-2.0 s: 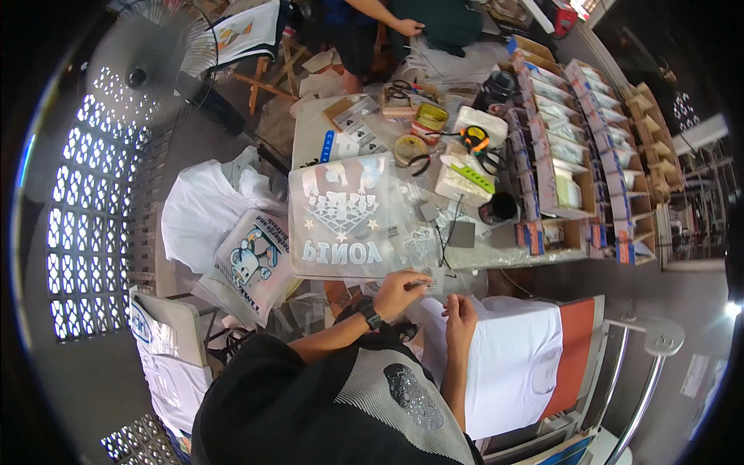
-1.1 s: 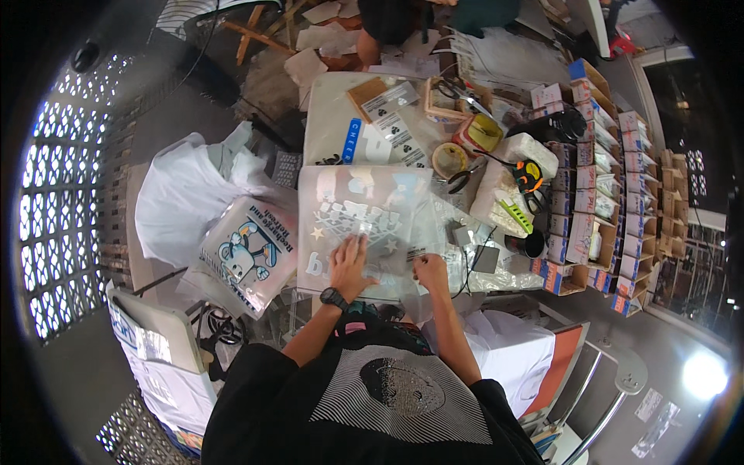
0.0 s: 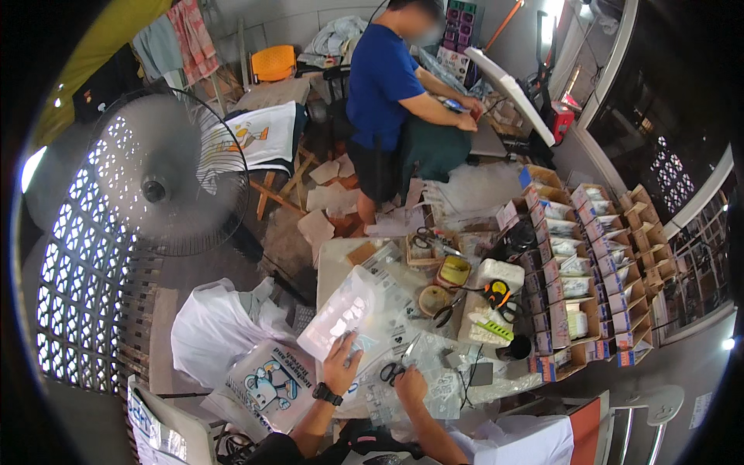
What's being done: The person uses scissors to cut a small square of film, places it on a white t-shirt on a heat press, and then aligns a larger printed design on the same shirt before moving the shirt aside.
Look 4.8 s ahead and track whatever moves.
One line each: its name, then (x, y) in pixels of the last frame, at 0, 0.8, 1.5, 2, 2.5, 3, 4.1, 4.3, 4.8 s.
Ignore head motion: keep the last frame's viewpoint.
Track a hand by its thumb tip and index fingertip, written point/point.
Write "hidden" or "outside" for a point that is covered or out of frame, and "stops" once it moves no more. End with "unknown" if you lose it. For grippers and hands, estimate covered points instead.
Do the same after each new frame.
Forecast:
large PINOY transfer film sheet: (355, 316) (389, 352) (389, 385) stops
black-handled scissors: (399, 365) hidden hidden outside hidden hidden hidden hidden hidden
small Yummify label film: (350, 355) (394, 371) outside hidden hidden hidden hidden hidden outside
left hand: (360, 352)/(354, 334) (403, 373)/(403, 359) outside unknown
right hand: (401, 374)/(409, 373) (438, 455)/(446, 447) outside outside outside stops

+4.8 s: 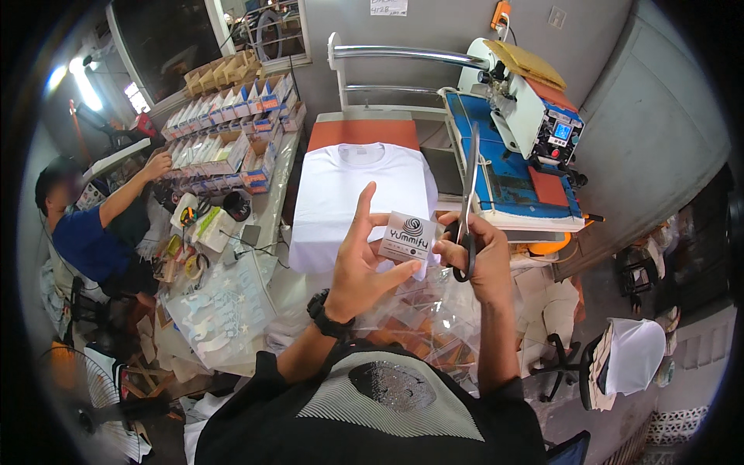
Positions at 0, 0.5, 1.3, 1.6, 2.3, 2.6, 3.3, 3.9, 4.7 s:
black-handled scissors: (466, 215) (411, 226) (397, 275) (389, 275) (401, 278) (407, 281) (417, 268) (432, 220) (402, 278)
small Yummify label film: (408, 238) (393, 258) (392, 195) (387, 200) (399, 204) (402, 205) (411, 212) (403, 254) (395, 208)
left hand: (414, 266)/(369, 186) (379, 276)/(387, 192) (399, 226)/(383, 179) (398, 234)/(377, 188) (407, 236)/(389, 190) (410, 233)/(394, 188) (416, 243)/(405, 200) (400, 266)/(411, 244) (403, 239)/(391, 193)
right hand: (438, 246)/(441, 222) (413, 255)/(406, 228) (385, 303)/(394, 283) (381, 300)/(392, 282) (390, 299)/(400, 283) (396, 298)/(402, 286) (402, 284)/(409, 270) (426, 259)/(420, 228) (383, 303)/(393, 279)

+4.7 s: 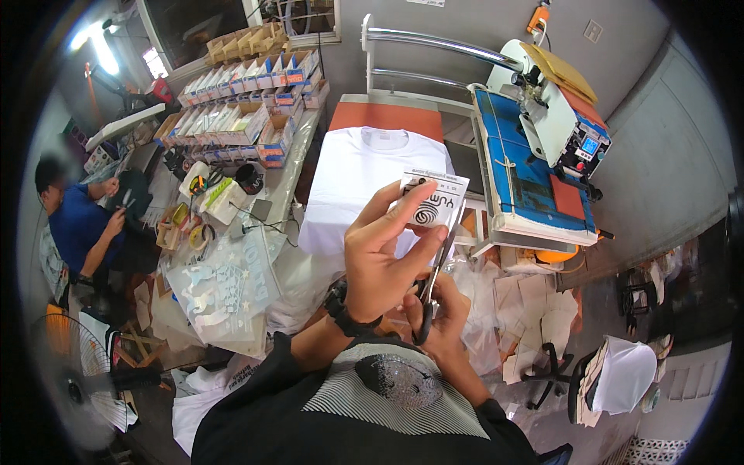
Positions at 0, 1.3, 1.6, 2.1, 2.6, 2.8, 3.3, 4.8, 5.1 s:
black-handled scissors: (436, 277) (446, 277) (453, 269) (412, 295) (245, 249) (233, 252) stops
small Yummify label film: (432, 201) (448, 208) (442, 204) (347, 260) (295, 284) (305, 263) (341, 200) (384, 141) (383, 142)
left hand: (436, 235)/(431, 185) (453, 239)/(449, 189) (447, 238)/(436, 181) (351, 266)/(350, 258) (302, 291)/(300, 294) (289, 293)/(291, 294) (330, 205)/(330, 203) (373, 162)/(376, 149) (372, 162)/(376, 149)
right hand: (402, 297)/(415, 273) (419, 286)/(430, 267) (425, 278)/(442, 259) (407, 309)/(414, 295) (258, 260)/(255, 252) (248, 261)/(250, 262) (348, 205)/(347, 207) (393, 163)/(395, 152) (392, 164)/(395, 152)

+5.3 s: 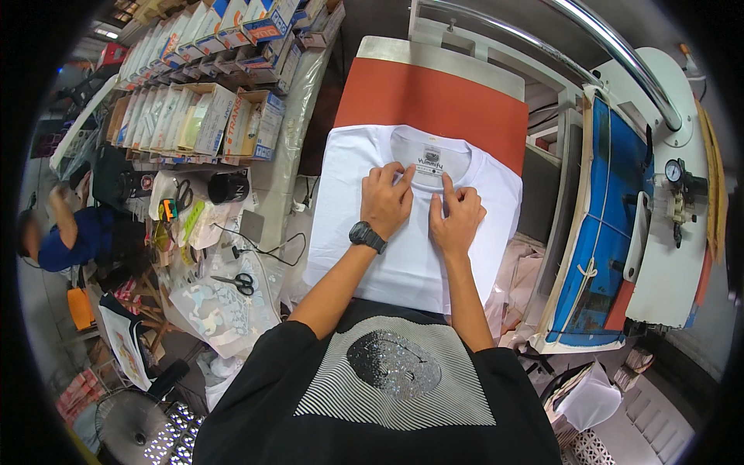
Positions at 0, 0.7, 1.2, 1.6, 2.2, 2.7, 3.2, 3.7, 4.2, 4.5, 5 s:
blue and white heat press head: (634, 223) (634, 223) (634, 223) (634, 223) (634, 223) (634, 223) (634, 223) (629, 227) (641, 210) (626, 206) (604, 191)
left hand: (406, 189)/(415, 168) (406, 187)/(412, 168) (406, 187)/(415, 167) (408, 185)/(414, 166) (410, 183)/(413, 163) (406, 178)/(409, 159) (408, 194)/(411, 174) (416, 195)/(414, 173) (351, 240)/(353, 235) (335, 342)/(335, 341) (317, 314)/(319, 312)
right hand: (436, 199)/(444, 177) (437, 198)/(445, 176) (440, 197)/(445, 176) (442, 197)/(444, 176) (440, 196)/(443, 175) (507, 239)/(513, 221) (632, 372)/(636, 362) (624, 330)/(637, 330) (621, 310)/(630, 308) (614, 301)/(629, 298) (606, 289)/(617, 280)

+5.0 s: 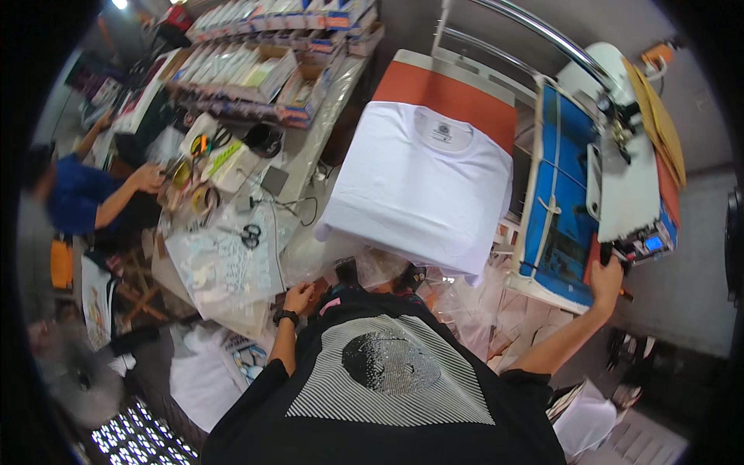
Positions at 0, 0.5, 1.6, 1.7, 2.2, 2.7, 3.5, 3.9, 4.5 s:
blue and white heat press head: (591, 186) (547, 166) (444, 148) (452, 166) (401, 312) stops
clear backing film: hidden hidden hidden hidden outside outside outside (363, 356) (402, 304)
left hand: (313, 291)/(315, 292) (341, 281)/(342, 278) (349, 286)/(351, 286) (353, 301)/(353, 298) (368, 441)/(364, 438) outside outside outside outside/(418, 464)
right hand: (600, 261)/(609, 256) (561, 260)/(585, 252) (471, 166)/(524, 144) (476, 154)/(499, 140) (347, 416)/(343, 411) outside outside (390, 377)/(387, 371) (402, 315)/(396, 303)

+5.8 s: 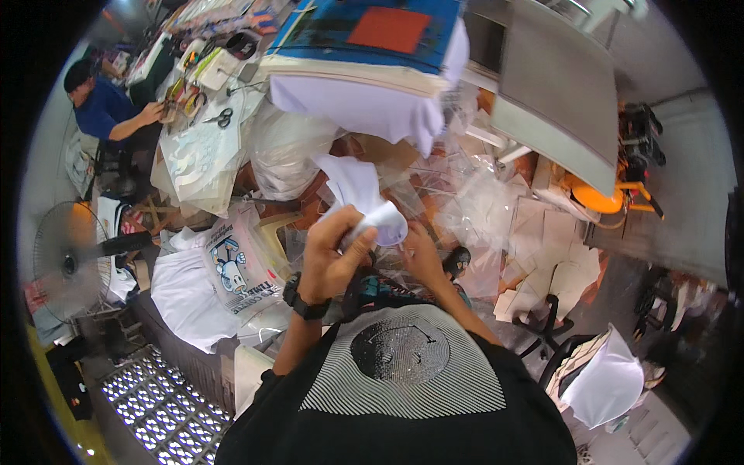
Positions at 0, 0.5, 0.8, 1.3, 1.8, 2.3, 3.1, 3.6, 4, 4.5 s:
white t-shirt with green text: (363, 203) (589, 216) (639, 205) (700, 170) (683, 132) (556, 81) (569, 63) (562, 86) (562, 98) (568, 106)
left hand: (371, 231)/(363, 232) (451, 133)/(438, 121) (505, 69)/(495, 55) outside outside outside (557, 48)/(557, 37) (452, 125)/(442, 122) (431, 138)/(446, 150) (435, 127)/(436, 130)
right hand: (398, 247)/(401, 229) (639, 214)/(641, 219) (703, 238)/(703, 244) unknown

